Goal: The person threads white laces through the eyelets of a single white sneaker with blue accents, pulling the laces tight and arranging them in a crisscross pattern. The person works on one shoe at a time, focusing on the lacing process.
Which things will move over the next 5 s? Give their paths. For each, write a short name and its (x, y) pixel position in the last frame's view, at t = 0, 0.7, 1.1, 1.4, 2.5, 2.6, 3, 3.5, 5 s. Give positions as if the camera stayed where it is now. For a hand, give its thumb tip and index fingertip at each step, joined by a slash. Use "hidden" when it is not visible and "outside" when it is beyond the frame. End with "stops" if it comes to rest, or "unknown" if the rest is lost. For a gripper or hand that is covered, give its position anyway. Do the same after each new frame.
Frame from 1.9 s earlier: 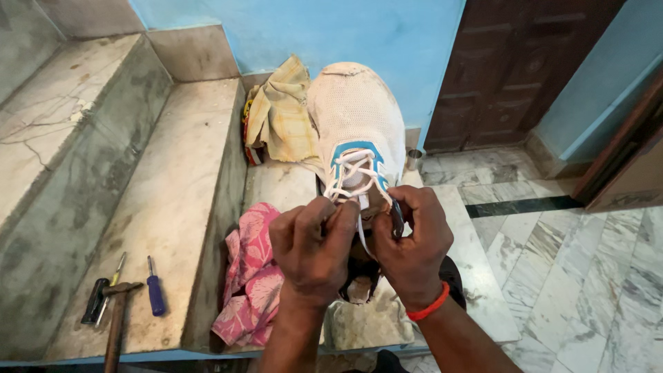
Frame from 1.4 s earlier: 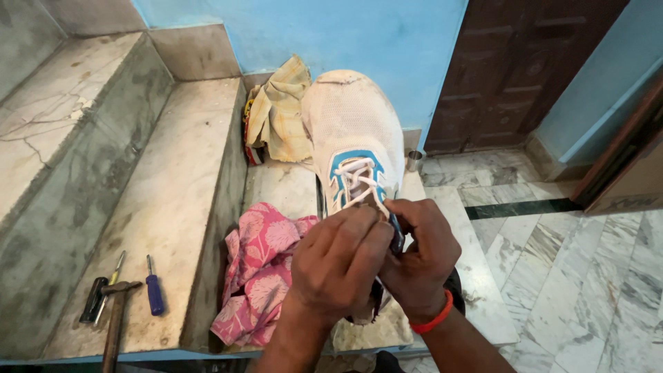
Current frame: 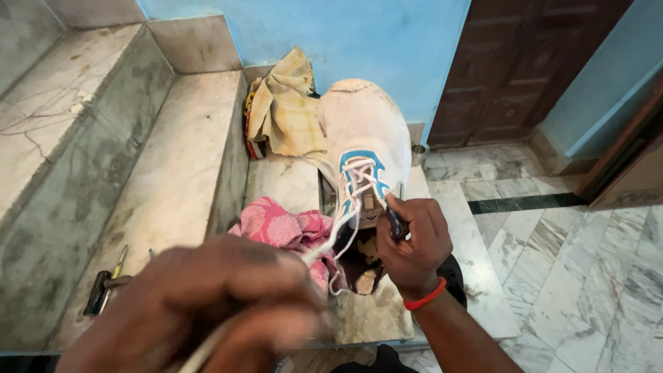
white sneaker with blue accents: (363, 171) (371, 163) (386, 158) (398, 151) (425, 145) (422, 145) (412, 149) (406, 154) (405, 145)
white shoelace: (352, 202) (364, 189) (379, 178) (390, 173) (409, 168) (406, 168) (394, 172) (394, 177) (399, 163)
left hand: (296, 317)/(283, 264) (355, 249)/(380, 228) (372, 240)/(378, 220) (386, 235)/(386, 212) (380, 192)/(388, 205) (382, 190)/(390, 202) (382, 191)/(382, 184) (386, 194)/(384, 186) (388, 203)/(386, 178)
right hand: (389, 212)/(393, 197) (396, 210)/(401, 193) (405, 205)/(415, 188) (409, 203)/(421, 188) (417, 202)/(430, 196) (417, 202)/(429, 198) (414, 206)/(427, 200) (422, 209)/(431, 201) (425, 198)/(430, 190)

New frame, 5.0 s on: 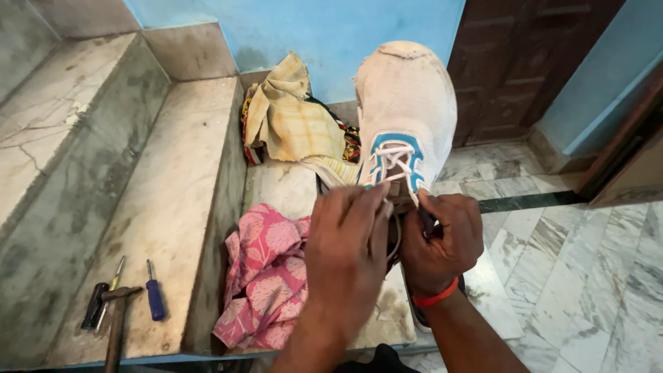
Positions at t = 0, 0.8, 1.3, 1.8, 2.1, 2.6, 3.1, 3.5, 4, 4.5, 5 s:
white sneaker with blue accents: (400, 150) (394, 154) (388, 156) (398, 156) (402, 154) (398, 157) (399, 154) (393, 156) (360, 161) (397, 162) (393, 170)
white shoelace: (394, 169) (384, 169) (380, 175) (389, 177) (393, 173) (387, 180) (386, 185) (383, 190) (344, 200) (375, 202) (374, 192)
left hand: (384, 210)/(381, 185) (378, 198)/(374, 189) (369, 196)/(357, 191) (382, 209)/(370, 191) (377, 199)/(372, 178) (372, 196)/(365, 198) (384, 265)/(385, 248) (409, 270)/(403, 259) (452, 194)/(445, 185) (376, 167)/(360, 111) (391, 83)/outside
right hand: (422, 203)/(427, 194) (413, 207)/(416, 200) (416, 208)/(420, 204) (421, 210)/(426, 204) (423, 206)/(427, 202) (417, 217)/(422, 207) (422, 209)/(427, 200) (406, 208)/(420, 202) (395, 221)/(400, 202) (403, 204)/(410, 196) (398, 209)/(405, 199)

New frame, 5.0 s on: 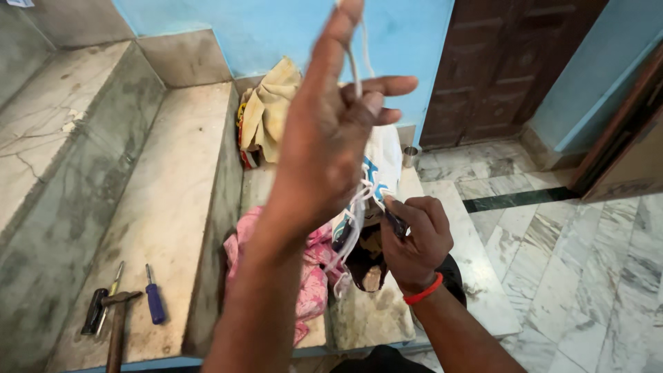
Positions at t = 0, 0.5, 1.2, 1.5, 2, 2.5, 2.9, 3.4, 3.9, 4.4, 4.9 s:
white sneaker with blue accents: (381, 171) (372, 192) (355, 149) (350, 141) (382, 159) (370, 161) (370, 160) (373, 165) (371, 166) (379, 160) (383, 158)
white shoelace: (360, 192) (396, 171) (396, 185) (394, 181) (391, 175) (405, 176) (404, 189) (380, 187) (380, 187) (386, 186) (393, 183)
left hand: (372, 88)/outside (390, 60)/(337, 4) (397, 184)/(380, 191) (379, 191)/(375, 190) (384, 175)/(377, 162) (394, 190)/(392, 174) (387, 205)/(397, 192) (361, 213)/(356, 197) (393, 217)/(390, 211) (392, 262)/(384, 265) (387, 281)/(379, 279)
right hand: (388, 209)/(393, 199) (386, 219)/(386, 194) (389, 214)/(389, 198) (377, 219)/(381, 209) (405, 205)/(408, 203) (400, 205)/(406, 204) (399, 208)/(409, 208) (408, 206)/(415, 204) (405, 207)/(413, 205) (414, 201)/(421, 202) (419, 198)/(425, 200)

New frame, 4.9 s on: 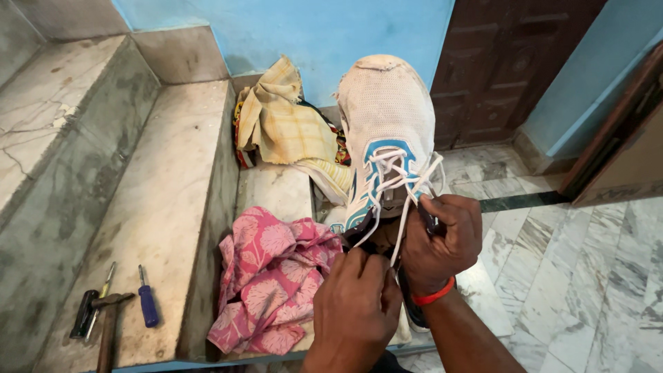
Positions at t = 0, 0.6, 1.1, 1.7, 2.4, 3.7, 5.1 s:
white sneaker with blue accents: (386, 159) (379, 158) (382, 116) (386, 155) (389, 157) (385, 157) (381, 160)
white shoelace: (396, 183) (400, 173) (446, 153) (392, 189) (390, 180) (387, 192) (384, 186)
left hand: (388, 282)/(381, 280) (396, 204)/(403, 183) (418, 166)/(415, 158) (359, 270)/(367, 266) (396, 213)/(382, 200) (368, 237)/(380, 226) (401, 227)/(387, 230)
right hand: (422, 199)/(428, 202) (409, 206)/(419, 207) (411, 213)/(419, 213) (414, 191)/(424, 194) (413, 200)/(422, 199) (402, 203)/(415, 194) (402, 204)/(423, 185)

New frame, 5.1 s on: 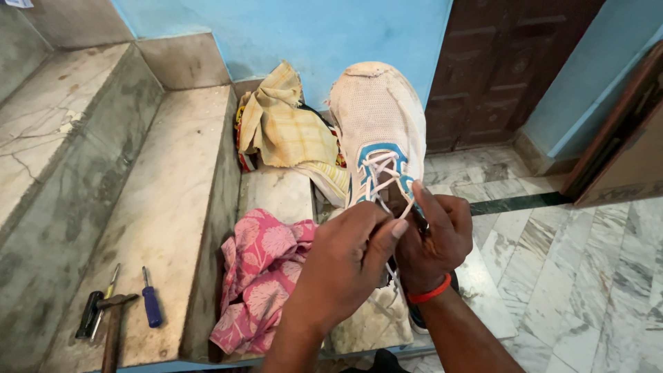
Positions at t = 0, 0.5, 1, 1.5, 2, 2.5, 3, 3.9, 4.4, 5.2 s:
white sneaker with blue accents: (379, 161) (393, 149) (408, 161) (370, 163) (371, 165) (368, 167) (371, 167) (371, 162) (368, 177) (382, 164)
white shoelace: (381, 186) (388, 271) (405, 197) (379, 180) (379, 180) (375, 180) (379, 183) (403, 194) (378, 185) (387, 189)
left hand: (399, 226)/(384, 230) (421, 157)/(392, 150) (400, 136)/(392, 133) (382, 198)/(382, 183) (387, 210)/(383, 197) (390, 205)/(389, 199) (399, 210)/(393, 205) (404, 197)/(404, 185) (236, 110)/(248, 115) (226, 146)/(224, 144)
right hand: (400, 204)/(420, 185) (408, 211)/(411, 196) (413, 213)/(419, 191) (412, 197)/(415, 187) (408, 195)/(414, 183) (405, 202)/(411, 192) (412, 205)/(418, 195) (407, 206)/(415, 199) (411, 206)/(413, 191) (419, 193)/(428, 184)

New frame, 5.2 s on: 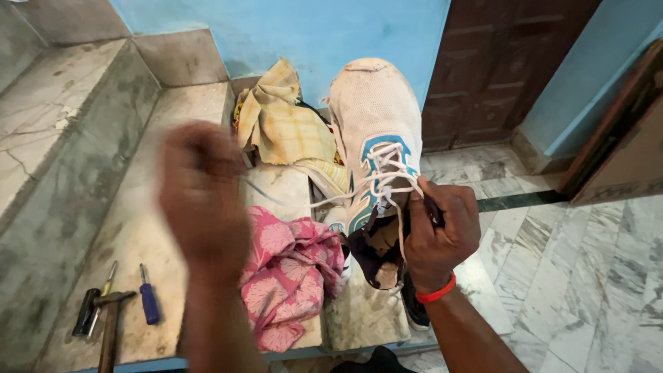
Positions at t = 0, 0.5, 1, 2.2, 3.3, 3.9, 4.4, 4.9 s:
white sneaker with blue accents: (379, 161) (393, 155) (372, 166) (415, 124) (400, 142) (395, 152) (381, 149) (377, 150)
white shoelace: (383, 184) (396, 196) (382, 182) (424, 156) (400, 178) (395, 184) (377, 181) (374, 182)
left hand: (224, 143)/(221, 142) (384, 173)/(395, 163) (357, 156)/(366, 141) (321, 218)/(321, 219) (379, 205)/(370, 187) (375, 208)/(365, 195) (360, 204)/(348, 191) (357, 205)/(345, 193)
right hand: (416, 189)/(424, 180) (417, 200)/(421, 185) (409, 203)/(413, 188) (442, 161)/(449, 159) (425, 218)/(431, 180) (440, 209)/(433, 199) (388, 224)/(408, 185) (390, 235)/(402, 186)

